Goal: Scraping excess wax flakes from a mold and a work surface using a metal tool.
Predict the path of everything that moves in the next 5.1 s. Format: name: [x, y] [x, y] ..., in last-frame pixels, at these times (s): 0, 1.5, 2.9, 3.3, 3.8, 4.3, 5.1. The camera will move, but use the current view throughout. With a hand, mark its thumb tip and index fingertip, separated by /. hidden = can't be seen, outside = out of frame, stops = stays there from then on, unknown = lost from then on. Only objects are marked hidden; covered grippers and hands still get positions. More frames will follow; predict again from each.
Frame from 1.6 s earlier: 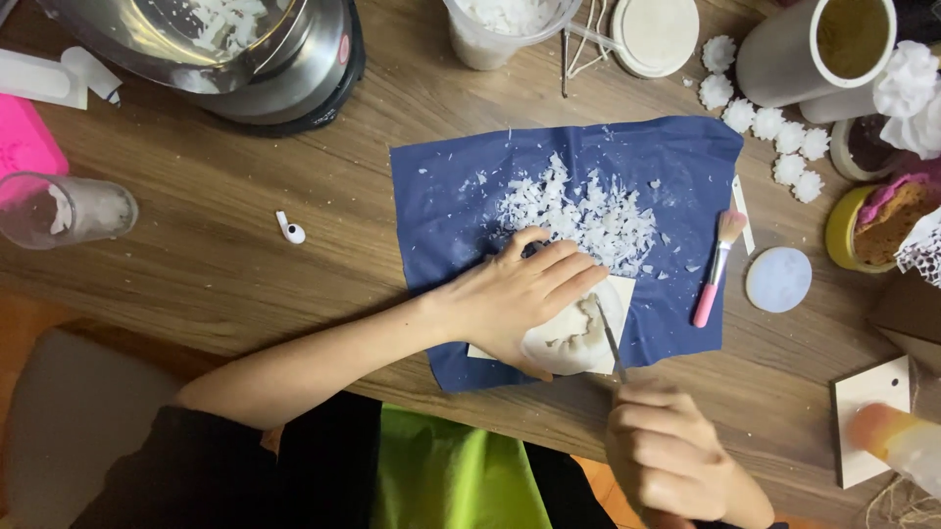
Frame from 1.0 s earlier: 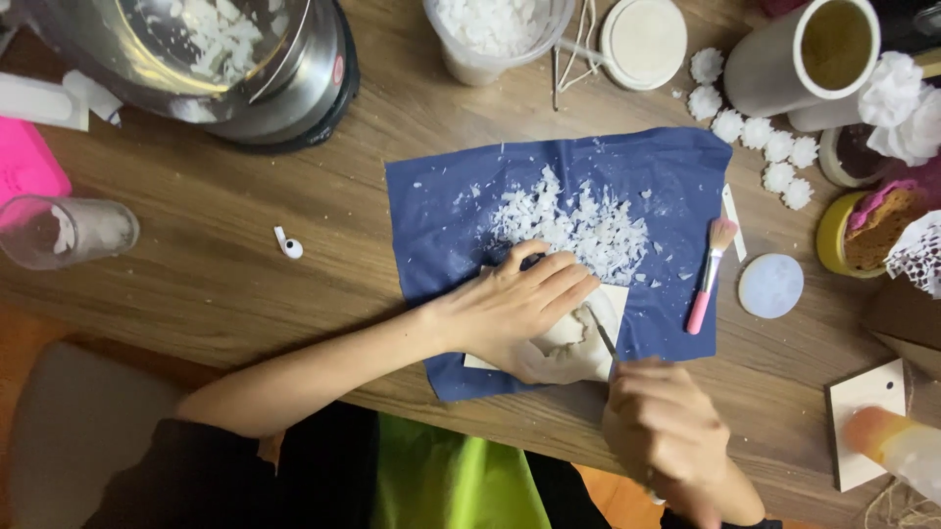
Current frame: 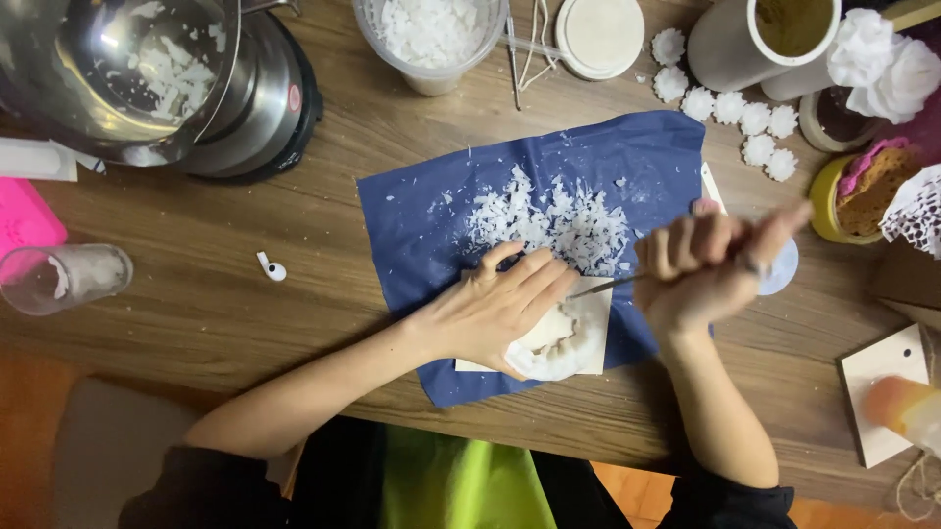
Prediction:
thin metal carving tool: [609, 285] [664, 239] [654, 232] [663, 236] [642, 244] [682, 258] [586, 348]
left hand: [543, 373]/[569, 275] [565, 338]/[577, 237] [565, 324]/[580, 252] [558, 315]/[566, 234] [566, 345]/[582, 259] [558, 385]/[581, 259] [557, 393]/[580, 268]
right hand: [800, 219]/[713, 280] [862, 186]/[792, 240] [854, 188]/[782, 234] [883, 193]/[803, 240] [823, 189]/[761, 243] [913, 233]/[800, 287] [609, 399]/[618, 411]

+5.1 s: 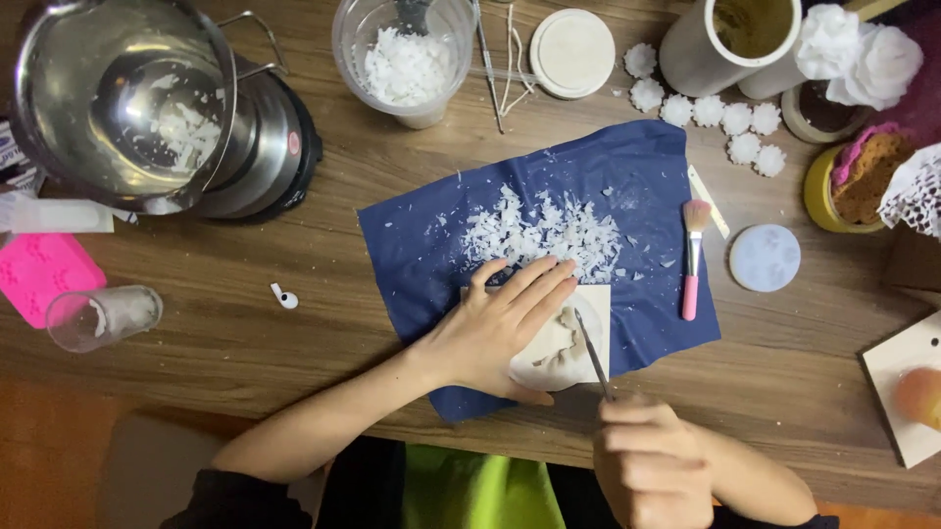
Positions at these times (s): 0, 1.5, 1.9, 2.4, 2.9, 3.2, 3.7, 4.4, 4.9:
thin metal carving tool: [594, 357] [612, 282] [650, 262] [649, 261] [658, 259] [651, 266] [620, 332] [550, 332] [597, 294]
white ring-shaped wax piece: [554, 342] [548, 338] [547, 340] [554, 345] [541, 339] [535, 342] [534, 343] [538, 341] [550, 341]
left hand: [559, 403]/[571, 278] [548, 400]/[575, 282] [557, 395]/[562, 305] [564, 389]/[581, 289] [551, 368]/[566, 282] [540, 362]/[571, 283] [548, 366]/[562, 256] [536, 420]/[564, 289] [543, 414]/[573, 292]
right hand: [621, 407]/[631, 420] [756, 175]/[714, 235] [820, 187]/[773, 245] [830, 192]/[778, 256] [841, 197]/[783, 253] [843, 202]/[792, 261] [880, 398]/[756, 414] [656, 433]/[621, 438] [702, 201]/[670, 266]

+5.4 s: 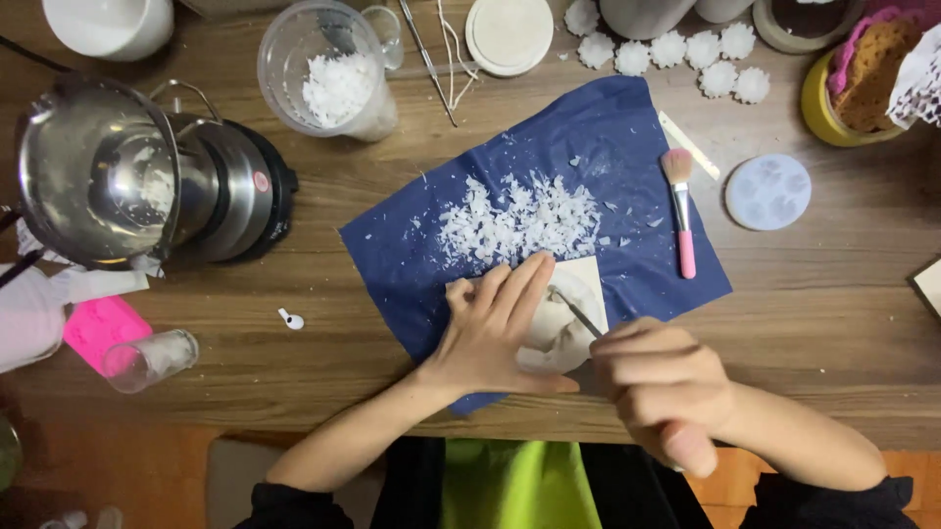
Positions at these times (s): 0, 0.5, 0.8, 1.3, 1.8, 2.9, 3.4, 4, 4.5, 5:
thin metal carving tool: [579, 314] [571, 304] [583, 273] [602, 264] [566, 347] [538, 314] [561, 278] [618, 229] [596, 228] [604, 218]
left hand: [574, 395]/[548, 263] [571, 372]/[551, 272] [570, 386]/[551, 271] [577, 395]/[555, 269] [563, 394]/[548, 263] [549, 394]/[531, 270] [559, 391]/[538, 266] [559, 389]/[532, 268] [561, 352]/[545, 256] [540, 326]/[512, 235]
right hand: [689, 445]/[648, 429] [609, 396]/[603, 400] [682, 250]/[659, 306] [713, 124]/[698, 200] [626, 527]/[636, 497] [618, 441]/[607, 420] [712, 210]/[668, 272] [783, 84]/[754, 167] [765, 118]/[736, 190] [792, 110]/[764, 185]

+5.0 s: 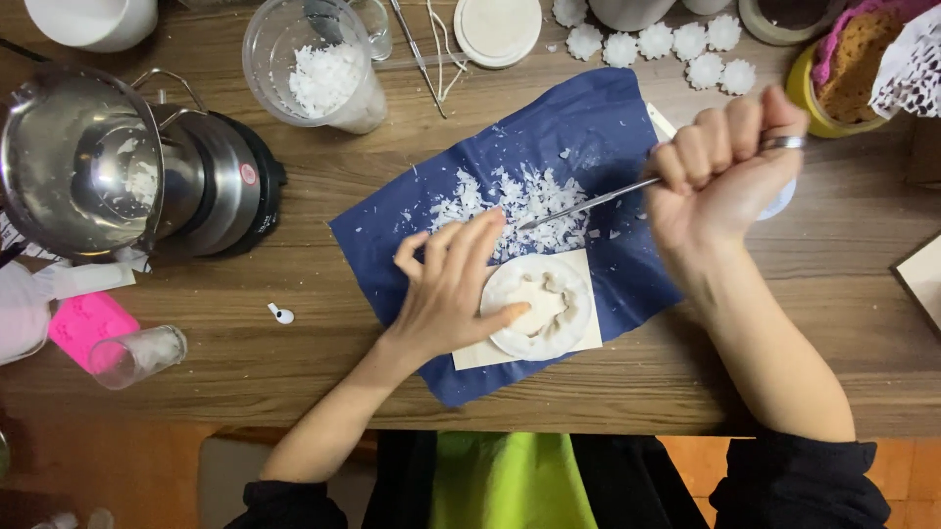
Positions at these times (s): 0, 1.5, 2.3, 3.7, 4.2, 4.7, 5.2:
thin metal carving tool: [591, 203] [595, 204] [633, 205] [618, 305] [605, 306] [531, 309] [519, 307]
white ring-shaped wax piece: [535, 307] [538, 303] [538, 303] [464, 271] [529, 323] stops
left hand: [529, 312]/[501, 221] [470, 329]/[452, 309] [535, 462]/[542, 410] [455, 281]/[507, 285] [565, 394]/[535, 259] [559, 384]/[517, 251] [570, 377]/[527, 258]
right hand: [773, 93]/[747, 168] [796, 108]/[748, 183] [882, 128]/[809, 196] [900, 256]/[813, 325] [851, 279]/[792, 333] [650, 382]/[628, 404] [624, 400]/[613, 404]

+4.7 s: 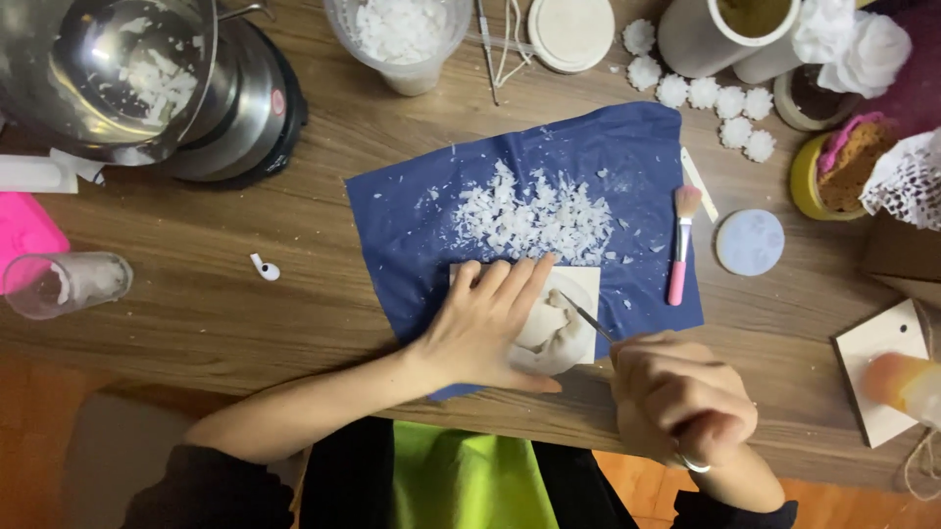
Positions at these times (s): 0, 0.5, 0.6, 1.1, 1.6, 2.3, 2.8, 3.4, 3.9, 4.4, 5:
thin metal carving tool: [587, 316] [578, 312] [574, 320] [571, 303] [595, 281] [604, 268] [604, 263] [612, 266] stops
left hand: [563, 394]/[546, 254] [570, 388]/[551, 263] [568, 388]/[550, 267] [563, 387]/[551, 270] [559, 389]/[552, 270] [565, 388]/[553, 268] [557, 402]/[548, 285] [537, 439]/[500, 382] [536, 440]/[498, 386] [532, 441]/[500, 392] [518, 392]/[528, 373]
right hand: [725, 408]/[667, 425] [710, 422]/[652, 423] [681, 429]/[639, 427] [694, 356]/[642, 372] [761, 216]/[699, 274] [755, 158]/[720, 219] [718, 138]/[702, 192] stops

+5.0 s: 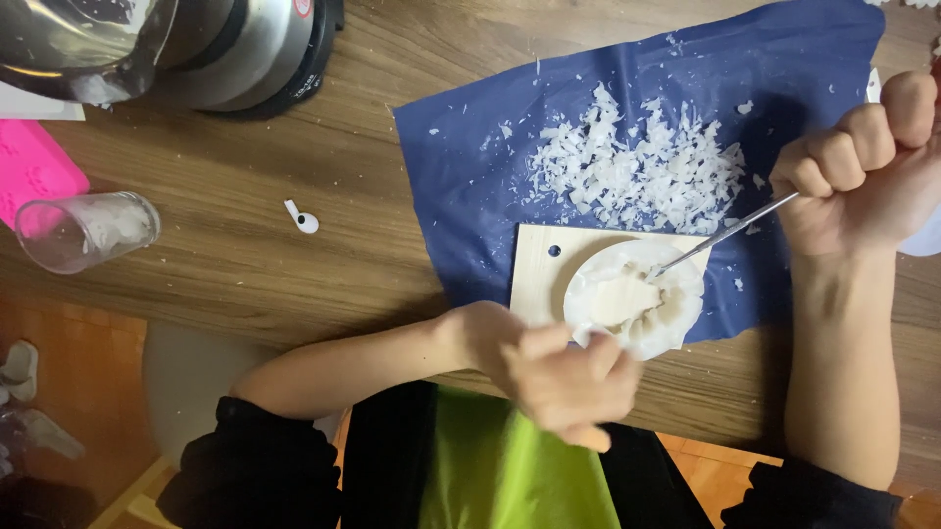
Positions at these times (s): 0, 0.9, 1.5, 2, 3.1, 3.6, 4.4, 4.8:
thin metal carving tool: [726, 232] [753, 245] [833, 265] [860, 274] [755, 320] [846, 343] [909, 354] [766, 310]
white ring-shaped wax piece: [632, 300] [645, 304] [659, 307] [656, 307] [638, 302] [641, 291] [648, 306] [638, 276]
small wooden board with a hole: [607, 285] [607, 285] [607, 285] [607, 285] [607, 285] [607, 285] [611, 262] [614, 264]
left hand: [580, 377]/[595, 358] [632, 398]/[630, 281] [639, 375]/[659, 268] [641, 322]/[648, 213] [621, 366]/[661, 229] [621, 338]/[662, 214] [638, 369]/[664, 236] [634, 353]/[655, 190]
right hand: outside/[897, 143] outside outside outside [925, 494]/[786, 459] outside outside outside/[860, 469]

